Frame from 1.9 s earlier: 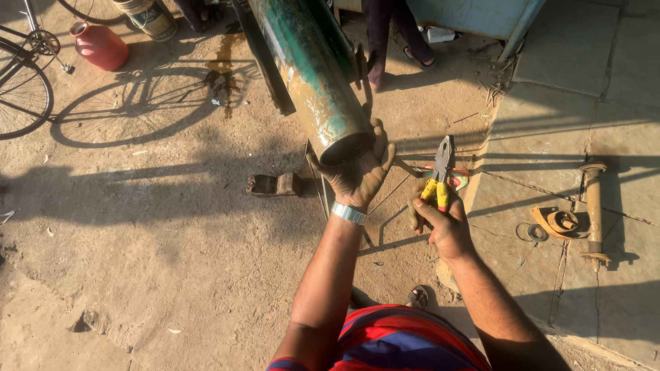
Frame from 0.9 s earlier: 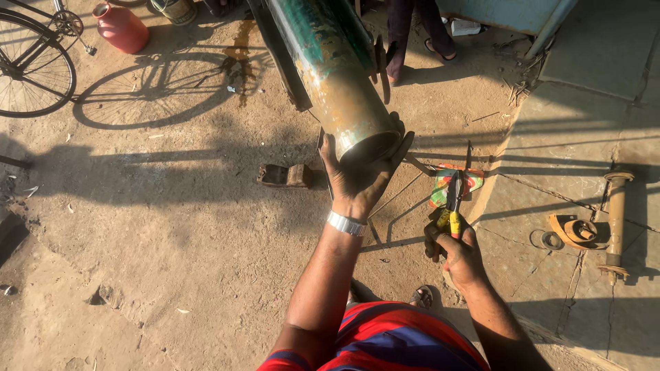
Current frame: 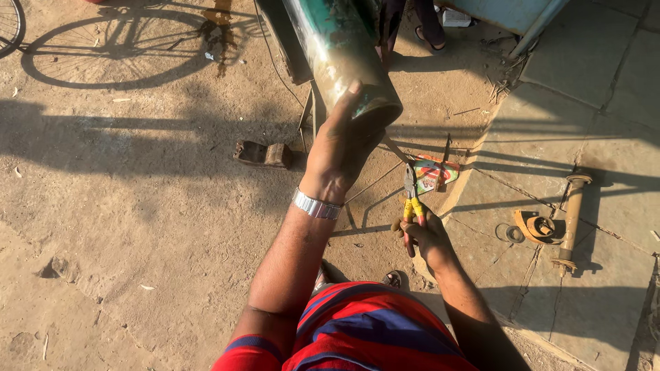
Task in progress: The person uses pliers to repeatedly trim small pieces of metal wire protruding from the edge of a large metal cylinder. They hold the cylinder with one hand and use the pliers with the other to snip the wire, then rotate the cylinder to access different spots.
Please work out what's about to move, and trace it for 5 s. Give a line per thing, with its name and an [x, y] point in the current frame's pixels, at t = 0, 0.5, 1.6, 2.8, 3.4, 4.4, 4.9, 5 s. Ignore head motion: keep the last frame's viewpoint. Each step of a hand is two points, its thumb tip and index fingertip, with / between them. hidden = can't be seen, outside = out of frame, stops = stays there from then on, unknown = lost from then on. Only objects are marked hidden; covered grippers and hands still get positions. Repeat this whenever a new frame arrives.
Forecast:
pliers with yellow and red handles: [411, 205] [403, 210] [390, 150] [416, 171] [389, 164] [404, 163] [471, 198] [456, 194]
large green metal cylinder: [343, 54] [348, 75] [367, 104] [332, 33] [356, 59] [325, 30] [334, 34] [332, 34]
left hand: [348, 88]/[369, 87] [343, 89]/[366, 83] [421, 49]/[412, 37] [413, 49]/[411, 37] [422, 52]/[408, 42] [415, 47]/[404, 39] [416, 48]/[414, 36] [412, 56]/[408, 31]
right hand: [405, 223]/[401, 203] [401, 225]/[393, 217] [396, 173]/[384, 156] [409, 178]/[397, 179] [395, 183]/[380, 166] [408, 183]/[402, 180] [465, 210]/[457, 210] [452, 209]/[442, 207]

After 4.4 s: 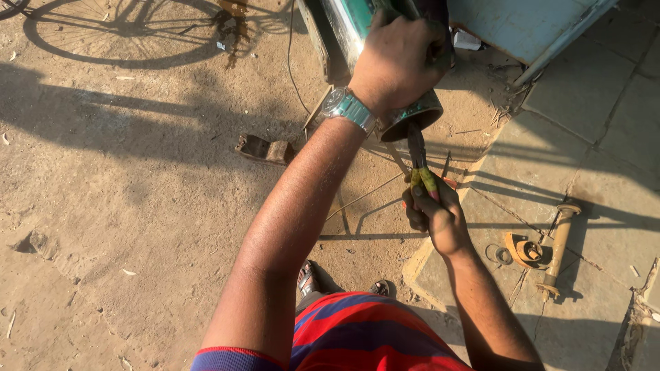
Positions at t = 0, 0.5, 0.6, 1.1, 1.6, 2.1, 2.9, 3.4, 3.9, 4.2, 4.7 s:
pliers with yellow and red handles: [421, 173] [481, 215] [467, 209] [437, 209] [435, 211] [446, 203] [421, 164] [423, 161] [431, 152] [492, 158] [419, 212]
large green metal cylinder: [363, 31] [370, 37] [369, 36] [384, 62] stops
left hand: [447, 59]/[438, 50] [450, 61]/[449, 48] [445, 68]/[444, 43] [403, 352]/[423, 326] [374, 363]/[399, 352] outside outside/[476, 355] outside/[464, 345] outside/[407, 358] outside [392, 198]/[390, 169]
right hand: [422, 193]/[416, 190] [474, 226]/[465, 225] [462, 224]/[450, 221] [436, 225]/[422, 215] [434, 226]/[419, 215] [428, 221]/[415, 203] [415, 176]/[407, 163] [399, 175]/[410, 163] [413, 163]/[428, 151] [455, 162]/[468, 159] [407, 221]/[400, 198]

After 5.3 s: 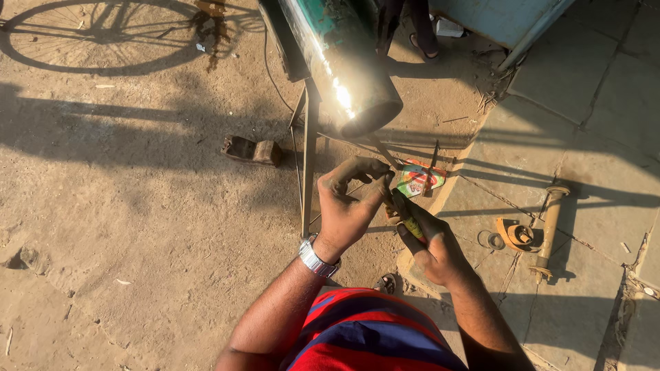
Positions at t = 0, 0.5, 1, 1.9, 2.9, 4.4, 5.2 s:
pliers with yellow and red handles: [406, 217] [384, 185] [386, 159] [391, 161] [399, 180] [382, 156] [371, 156]
left hand: [385, 180]/[383, 168] [348, 195]/[347, 168] [350, 199]/[345, 174] [417, 195]/[376, 145] [415, 212]/[394, 165] [372, 170]/[355, 144] [383, 174]/[371, 138]
right hand: [400, 227]/[397, 197] [388, 199]/[377, 191] [384, 170]/[376, 173] [382, 174]/[385, 163] [392, 198]/[388, 181] [383, 178]/[369, 160] [364, 171]/[363, 156]

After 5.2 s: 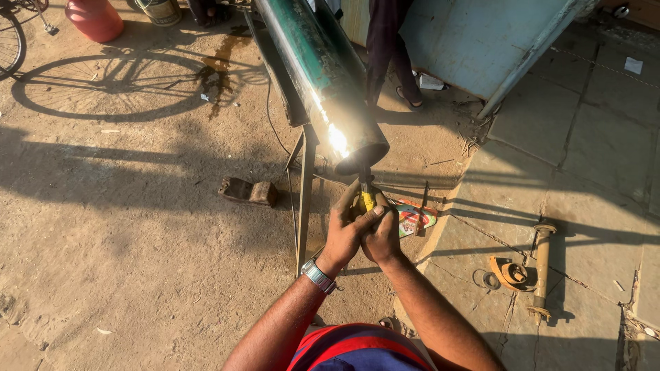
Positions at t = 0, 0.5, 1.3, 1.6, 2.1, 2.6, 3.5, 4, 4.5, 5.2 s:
pliers with yellow and red handles: [367, 195] [380, 226] [370, 224] [367, 197] [368, 194] [387, 213] [385, 247] [376, 229] [366, 194] [364, 191]
left hand: [379, 211]/[367, 178] [379, 206]/[388, 194] [310, 200]/[315, 203] [331, 213]/[322, 195] [369, 221]/[358, 187] [403, 237]/[383, 189] [374, 212]/[370, 209] [311, 195]/[319, 202] [362, 211]/[348, 186] [377, 214]/[364, 188]
right hand: [361, 208]/[360, 195] [371, 230]/[371, 217] [369, 238]/[362, 231] [369, 210]/[360, 200] [353, 207]/[357, 195] [373, 219]/[374, 200] [374, 253]/[369, 231] [381, 247]/[367, 225] [368, 206]/[357, 201] [346, 203]/[355, 198]

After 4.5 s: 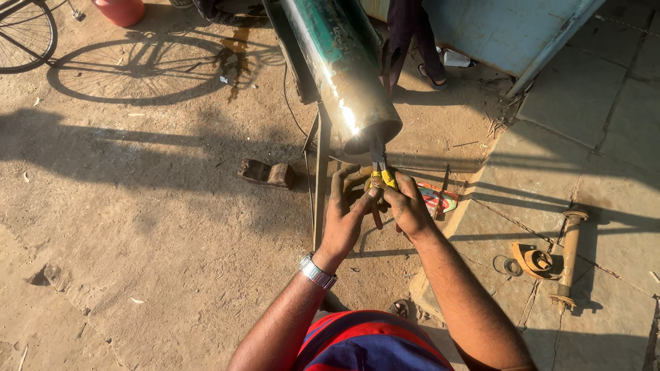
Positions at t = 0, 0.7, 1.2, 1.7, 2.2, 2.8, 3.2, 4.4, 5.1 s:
pliers with yellow and red handles: [381, 175] [378, 172] [365, 184] [384, 183] [378, 186] [377, 178] [377, 180] [390, 214] [371, 235]
left hand: [374, 192]/[361, 167] [390, 196]/[379, 169] [384, 188]/[376, 166] [388, 196]/[381, 173] [364, 188]/[369, 173] [359, 192]/[366, 177] [364, 198]/[367, 177] [363, 200]/[373, 192] [351, 201]/[348, 206]
right hand: [382, 188]/[371, 183] [359, 184]/[369, 180] [354, 178]/[358, 175] [375, 190]/[371, 187] [381, 197]/[373, 174] [365, 192]/[366, 181] [359, 181]/[366, 179] [390, 217]/[390, 195] [382, 255]/[381, 233]

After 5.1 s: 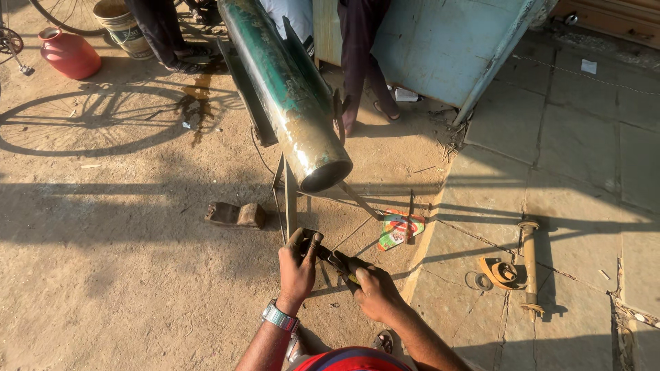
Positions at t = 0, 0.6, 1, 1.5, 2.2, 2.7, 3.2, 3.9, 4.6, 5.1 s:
pliers with yellow and red handles: [344, 269] [348, 274] [354, 276] [345, 280] [345, 226] [341, 214] [341, 212] [355, 200] [354, 219] [343, 212]
left hand: [320, 238]/[318, 242] [331, 249]/[330, 243] [340, 261]/[342, 254] [334, 252]/[335, 248] [325, 237]/[319, 215] [337, 231]/[334, 208] [337, 231]/[331, 206] [368, 231]/[348, 196] [366, 240]/[356, 211] [351, 232]/[338, 202]
right hand: [357, 288]/[354, 266] [359, 288]/[358, 269] [354, 280]/[350, 264] [340, 293]/[338, 283] [350, 254]/[339, 236] [352, 239]/[339, 224] [348, 234]/[339, 231] [342, 220]/[345, 209] [354, 234]/[349, 234] [347, 225]/[339, 223]

